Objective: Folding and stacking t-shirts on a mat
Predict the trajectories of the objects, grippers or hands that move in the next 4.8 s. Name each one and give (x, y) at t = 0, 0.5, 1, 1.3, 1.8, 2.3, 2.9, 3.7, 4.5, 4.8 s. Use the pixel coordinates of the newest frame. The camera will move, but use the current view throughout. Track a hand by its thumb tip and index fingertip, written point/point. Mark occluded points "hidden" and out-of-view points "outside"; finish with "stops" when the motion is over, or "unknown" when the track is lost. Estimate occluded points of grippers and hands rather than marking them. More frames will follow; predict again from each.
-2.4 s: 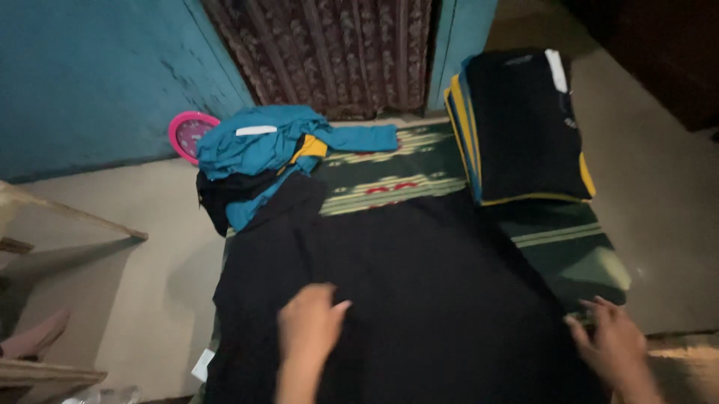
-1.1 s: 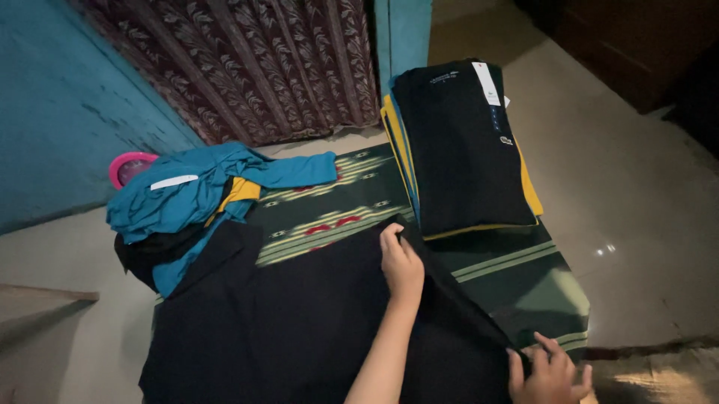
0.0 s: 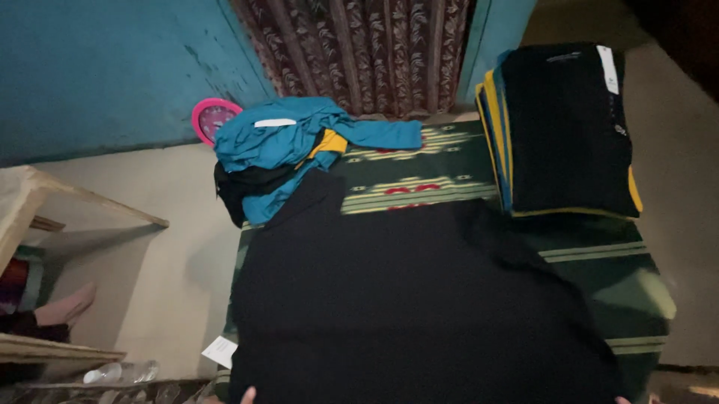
black t-shirt: (416, 312) (415, 319) (415, 328) (414, 334) (415, 323) (416, 325) (422, 324) (425, 328) (422, 315) (423, 320)

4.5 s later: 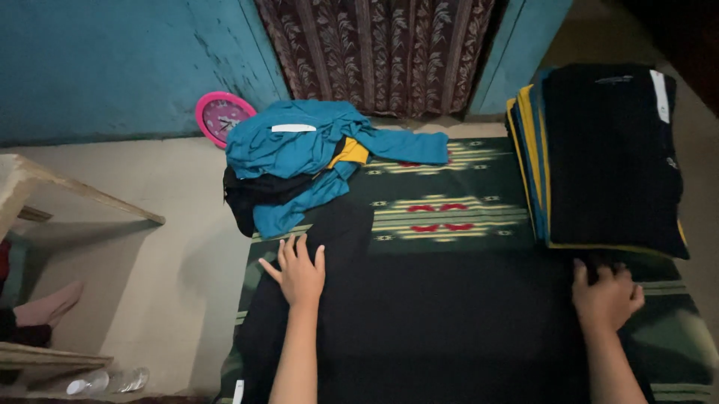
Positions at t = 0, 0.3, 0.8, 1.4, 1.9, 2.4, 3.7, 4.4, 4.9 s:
black t-shirt: (438, 337) (439, 341) (446, 351) (447, 386) (438, 394) (433, 394) (453, 387) (451, 343) (454, 350)
left hand: (320, 250)/(302, 240) (312, 245)/(307, 239) (275, 253)/(275, 248) (265, 398)/outside (252, 334)/(245, 336) (253, 317)/(247, 325) (173, 302)/(168, 308) (285, 268)/(265, 256) (400, 285)/(390, 257)
right hand: (581, 266)/(601, 272) (585, 268)/(604, 274) (607, 280)/(615, 276) (636, 363)/(639, 356) (647, 359)/(640, 346) (605, 314)/(625, 317) outside (610, 273)/(637, 272) (402, 290)/(397, 263)

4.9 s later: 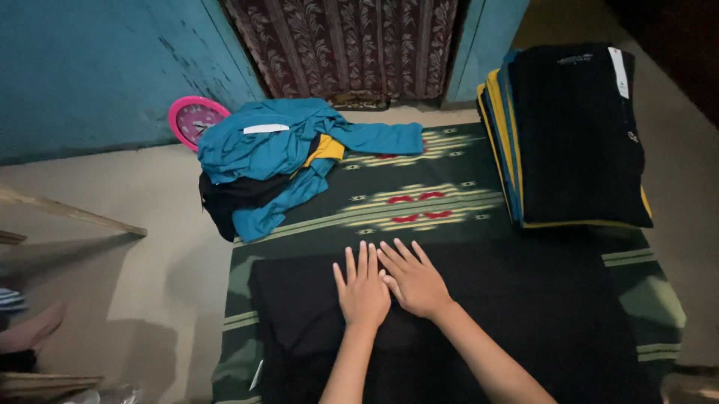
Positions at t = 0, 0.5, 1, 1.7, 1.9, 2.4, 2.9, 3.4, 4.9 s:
black t-shirt: (438, 331) (436, 326) (441, 327) (438, 328) (445, 326) (439, 327) (439, 328) (440, 323) (424, 324)
left hand: (383, 273)/(371, 246) (317, 275)/(299, 251) (300, 276)/(284, 256) (300, 348)/(287, 326) (314, 387)/(296, 356) (312, 385)/(298, 369) (295, 384)/(299, 373) (280, 276)/(272, 281) (323, 282)/(303, 267)
right hand: (384, 278)/(378, 251) (464, 263)/(466, 234) (560, 261)/(576, 236) (485, 296)/(478, 269) (396, 362)/(376, 334) (367, 363)/(367, 357) (373, 348)/(365, 342) (357, 272)/(363, 268) (516, 265)/(522, 234)

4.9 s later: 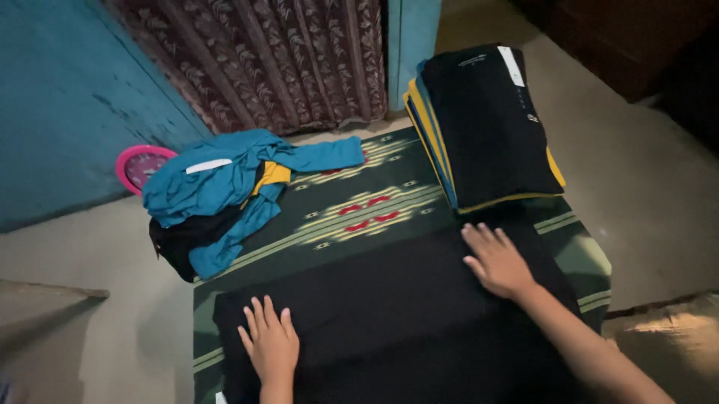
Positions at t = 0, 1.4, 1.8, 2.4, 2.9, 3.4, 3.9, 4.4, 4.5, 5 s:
right hand: (466, 259)/(466, 229) (415, 295)/(405, 270) (463, 262)/(459, 239) (497, 259)/(499, 234) (518, 282)/(521, 258) (521, 280)/(524, 255) (522, 278)/(524, 255) (521, 277)/(523, 256) (521, 278)/(523, 256) (498, 289)/(495, 265)

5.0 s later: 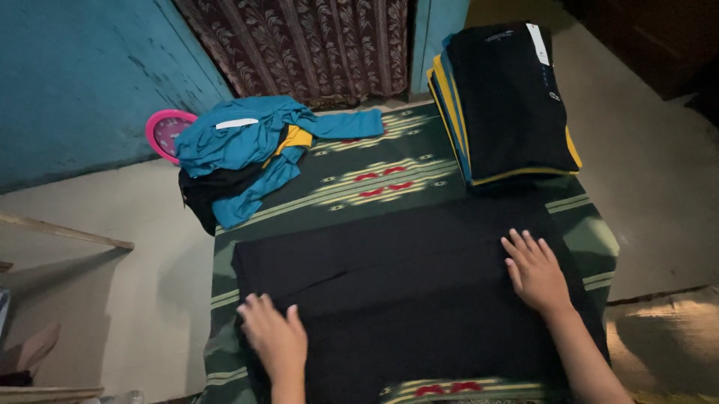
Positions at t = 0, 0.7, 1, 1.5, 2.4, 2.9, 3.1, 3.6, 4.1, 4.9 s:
black t-shirt: (402, 299) (403, 292) (402, 293) (406, 287) (409, 292) (408, 290) (411, 294) (404, 267) stops
left hand: (292, 310)/(262, 299) (275, 372)/(236, 380) outside outside outside outside outside (265, 262)/(255, 252) (257, 340)/(242, 337) (243, 345)/(237, 355)
right hand: (509, 261)/(507, 238) (574, 308)/(598, 295) (586, 343)/(613, 346) (592, 360)/(597, 376) (611, 361)/(619, 352) (634, 360)/(625, 344) (616, 319)/(630, 315) (534, 239)/(551, 219) (549, 246)/(564, 242) (568, 275)/(582, 274)

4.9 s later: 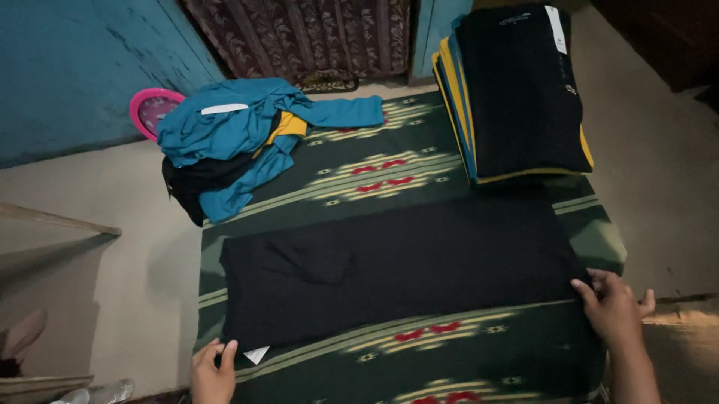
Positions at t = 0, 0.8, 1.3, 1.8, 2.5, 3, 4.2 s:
black t-shirt: (399, 267) (397, 269) (404, 272) (405, 272) (374, 262) (369, 255) (365, 262)
left hand: (233, 346)/(227, 357) (232, 348)/(227, 361) (228, 303)/(211, 301) (237, 264)/(224, 270) (219, 269)/(191, 262) (260, 303)/(236, 285) (383, 280)/(375, 256)
right hand: (578, 282)/(591, 280) (584, 283)/(597, 279) (554, 242)/(575, 231) (547, 224)/(558, 229) (510, 219)/(525, 214) (514, 225)/(534, 210) (405, 276)/(396, 245)

